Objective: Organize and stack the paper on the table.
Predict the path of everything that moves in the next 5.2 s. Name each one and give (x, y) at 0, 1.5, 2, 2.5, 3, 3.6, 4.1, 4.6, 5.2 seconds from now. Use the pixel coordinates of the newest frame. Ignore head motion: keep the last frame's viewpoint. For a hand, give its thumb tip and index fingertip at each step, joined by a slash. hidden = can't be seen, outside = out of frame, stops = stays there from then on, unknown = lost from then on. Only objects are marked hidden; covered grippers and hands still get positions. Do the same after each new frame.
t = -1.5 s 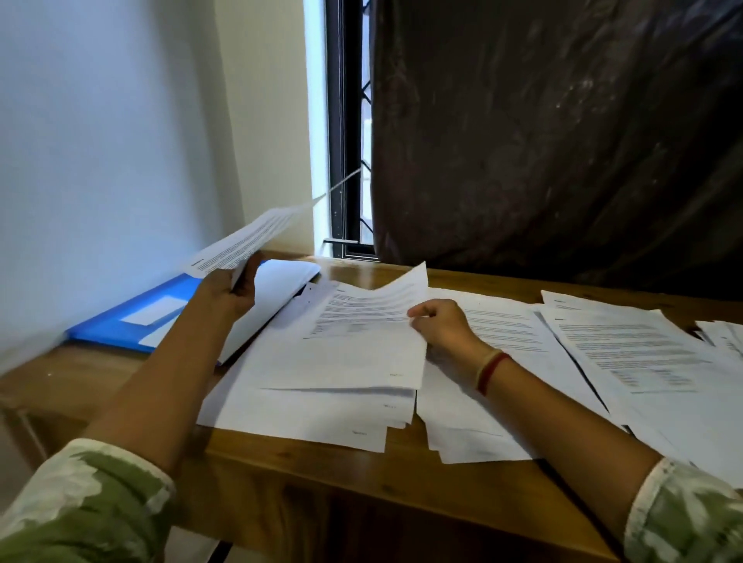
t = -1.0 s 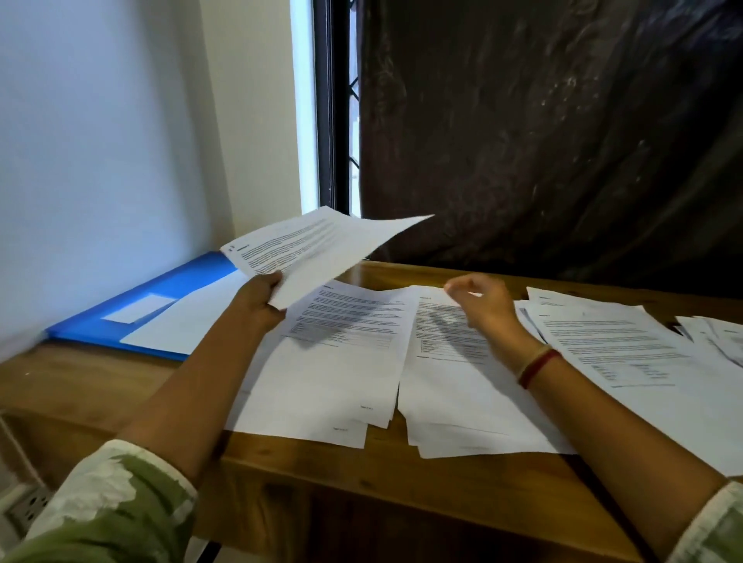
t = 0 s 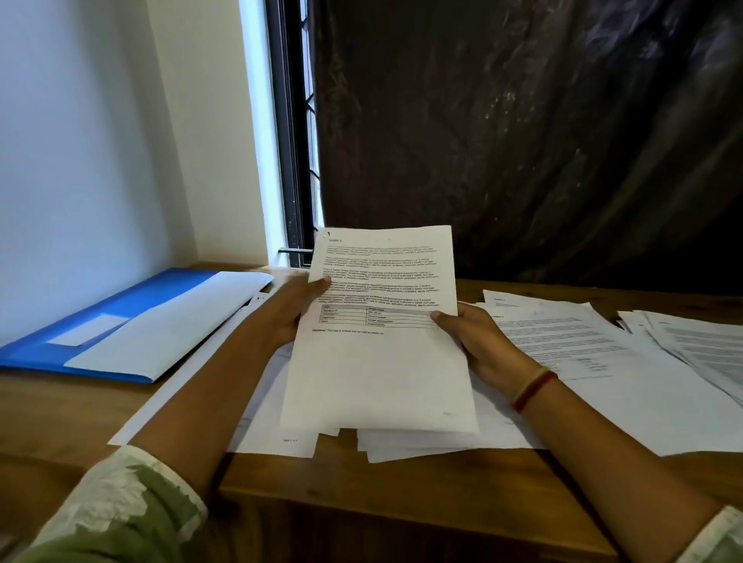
stack of printed papers: (265, 400) (283, 374) (284, 377) (287, 371) (276, 368) (266, 351) (216, 246) (342, 244) (425, 313)
pile of printed papers: (488, 412) (488, 412) (488, 412) (488, 412) (488, 412) (488, 412) (426, 364) (422, 339) hidden
left hand: (334, 280)/(343, 280) (279, 332)/(236, 322) (281, 337)/(252, 320) (278, 331)/(255, 315) (270, 327)/(256, 303) (232, 330)/(234, 315) (183, 268)/(191, 256) (321, 267)/(323, 263) (377, 319)/(383, 306)
right hand: (430, 314)/(421, 305) (310, 396)/(316, 369) (314, 394)/(316, 367) (307, 403)/(313, 377) (309, 402)/(309, 375) (308, 396)/(308, 361) (409, 446)/(387, 379) (385, 376)/(380, 344) (523, 269)/(461, 287)

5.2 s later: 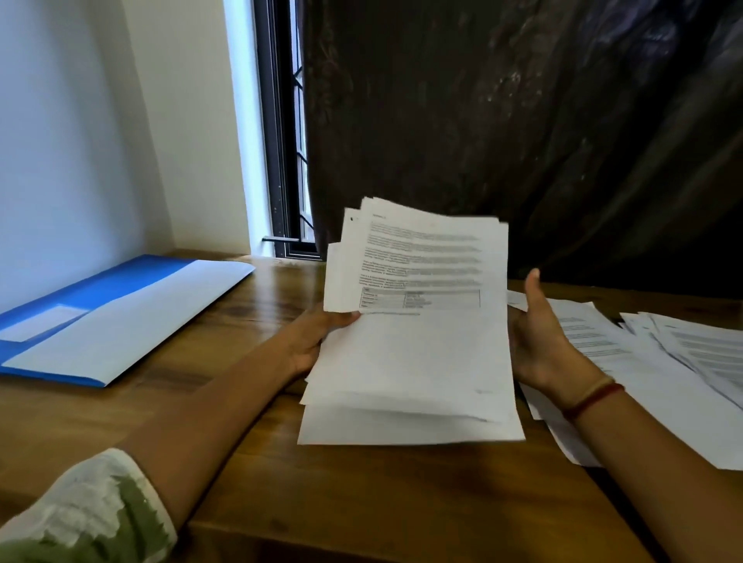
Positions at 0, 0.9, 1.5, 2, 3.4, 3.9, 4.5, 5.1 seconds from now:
stack of printed papers: (418, 319) (433, 375) (434, 373) (427, 374) (426, 379) (427, 390) (420, 391) (421, 387)
single printed sheet: hidden hidden hidden hidden hidden (453, 252) (489, 271) (585, 134)
left hand: (364, 319)/(371, 304) (367, 327)/(349, 295) (361, 317)/(368, 300) (356, 310)/(372, 304) (370, 329)/(384, 313) (372, 323)/(377, 305) (370, 330)/(377, 314) (370, 328)/(353, 299)
right hand: (527, 268)/(457, 286) (487, 308)/(509, 305) (502, 303)/(494, 305) (490, 312)/(478, 306) (501, 296)/(495, 294) (498, 296)/(486, 292) (518, 293)/(509, 293) (674, 142)/(671, 126)

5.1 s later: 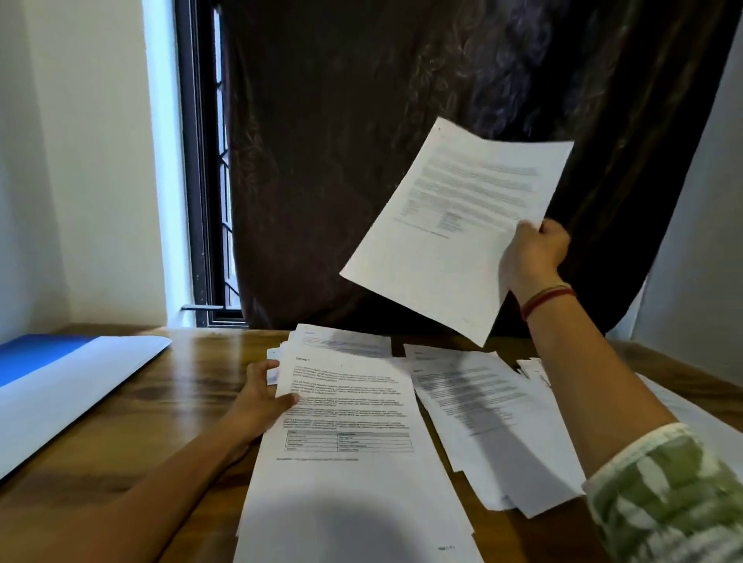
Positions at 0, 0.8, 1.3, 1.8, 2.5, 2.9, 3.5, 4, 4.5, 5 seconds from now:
stack of printed papers: (351, 453) (358, 437) (349, 450) (349, 449) (353, 453) (341, 460) (335, 464) (340, 455) (342, 440) (342, 443)
single printed sheet: hidden hidden hidden hidden (384, 315) (438, 389) (467, 174) (404, 302) (395, 319) hidden
left hand: (298, 397)/(280, 368) (297, 381)/(304, 381) (294, 392)/(299, 393) (296, 386)/(298, 390) (289, 398)/(301, 372) (288, 398)/(301, 375) (285, 401)/(298, 381) (284, 394)/(297, 380) (278, 388)/(285, 373) (285, 388)/(288, 380)
right hand: (523, 229)/(519, 218) (408, 397)/(393, 383) (428, 354)/(431, 358) (416, 367)/(410, 359) (433, 346)/(427, 355) (430, 372)/(428, 366) (535, 170)/(527, 173) (458, 292)/(452, 287) (407, 381)/(398, 354) (412, 408)/(394, 392)

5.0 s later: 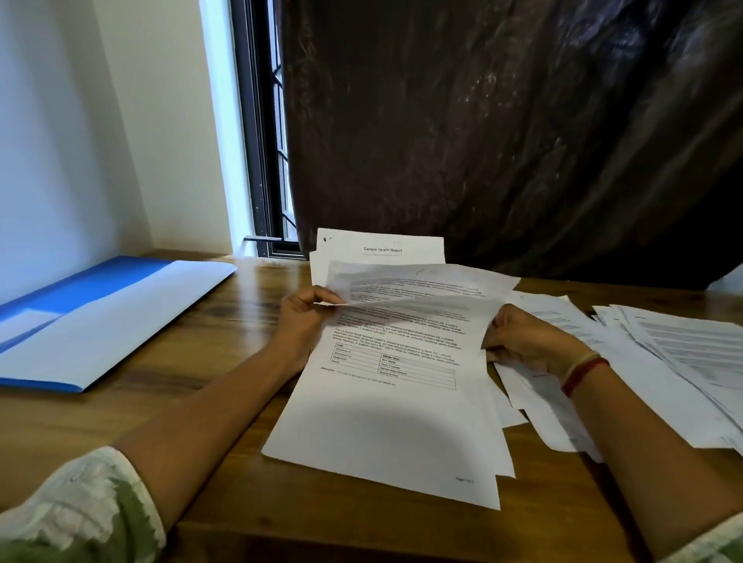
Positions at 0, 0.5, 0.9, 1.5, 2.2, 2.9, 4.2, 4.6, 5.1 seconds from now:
stack of printed papers: (397, 371) (393, 377) (405, 363) (403, 367) (394, 378) (393, 371) (393, 383) stops
printed report title sheet: hidden hidden hidden hidden (443, 259) (519, 96) hidden hidden hidden
left hand: (341, 315)/(345, 307) (345, 311)/(343, 310) (346, 313)/(341, 312) (340, 316)/(345, 291) (339, 320)/(347, 298) (338, 318)/(349, 310) (344, 308)/(341, 306) stops
right hand: (471, 345)/(452, 328) (466, 349)/(448, 330) (473, 299)/(473, 286) (468, 299)/(463, 296) (472, 312)/(469, 299) (605, 88)/(604, 96) (473, 294)/(478, 292) (461, 303)/(459, 299) (482, 290)/(483, 289)

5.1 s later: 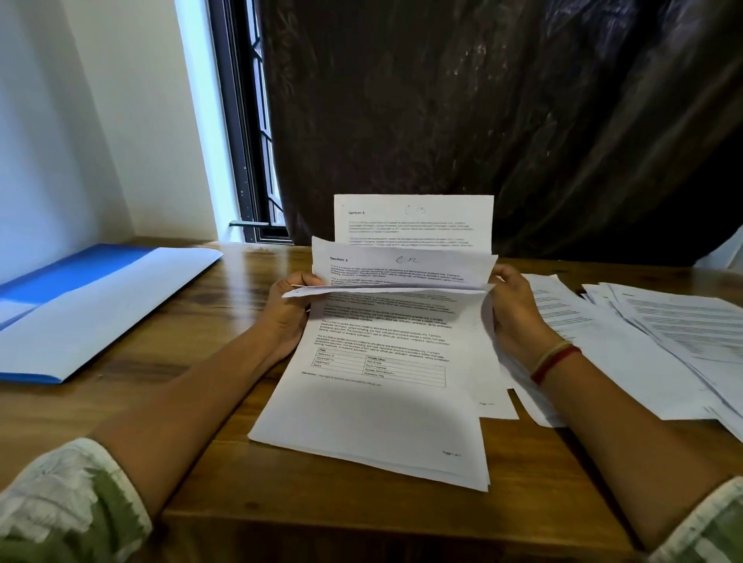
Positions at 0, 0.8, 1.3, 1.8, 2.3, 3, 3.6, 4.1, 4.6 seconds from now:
stack of printed papers: (381, 369) (377, 351) (378, 352) (379, 360) (386, 368) (375, 379) stops
single printed sheet: hidden hidden hidden hidden hidden hidden (475, 241) (587, 46) (474, 229)
left hand: (331, 294)/(325, 290) (325, 290)/(323, 281) (325, 294)/(316, 273) (331, 295)/(327, 280) (331, 292)/(334, 285) (336, 300)/(330, 281) (330, 297)/(325, 299) (318, 303)/(314, 296) (317, 307)/(315, 293)
right hand: (472, 270)/(473, 269) (466, 255)/(446, 263) (458, 270)/(449, 277) (464, 273)/(457, 275) (460, 272)/(452, 276) (425, 299)/(423, 288) (484, 264)/(482, 250) (637, 71)/(658, 24) (521, 233)/(526, 210)

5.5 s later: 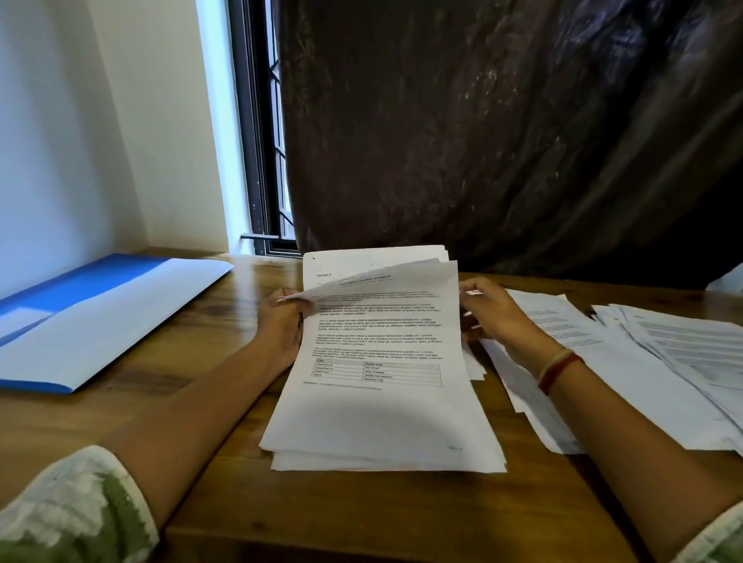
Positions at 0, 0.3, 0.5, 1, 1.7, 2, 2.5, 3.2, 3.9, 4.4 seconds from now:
stack of printed papers: (381, 366) (384, 372) (384, 373) (400, 347) (397, 361) (400, 368) (402, 366) (398, 371) (397, 387) (390, 386)
left hand: (318, 312)/(312, 295) (322, 308)/(311, 303) (321, 307)/(311, 303) (335, 308)/(343, 300) (344, 339)/(364, 313) (339, 314)/(323, 297) (335, 317)/(321, 291) (336, 316)/(337, 302) (347, 309)/(338, 289) (357, 318)/(360, 307)
right hand: (448, 286)/(445, 291) (458, 280)/(454, 290) (474, 269)/(437, 278) (445, 301)/(450, 282) (440, 304)/(445, 294) (445, 302)/(467, 295) (461, 290)/(460, 289) (453, 293)/(434, 296) (468, 294)/(480, 293) (463, 295)/(443, 294)

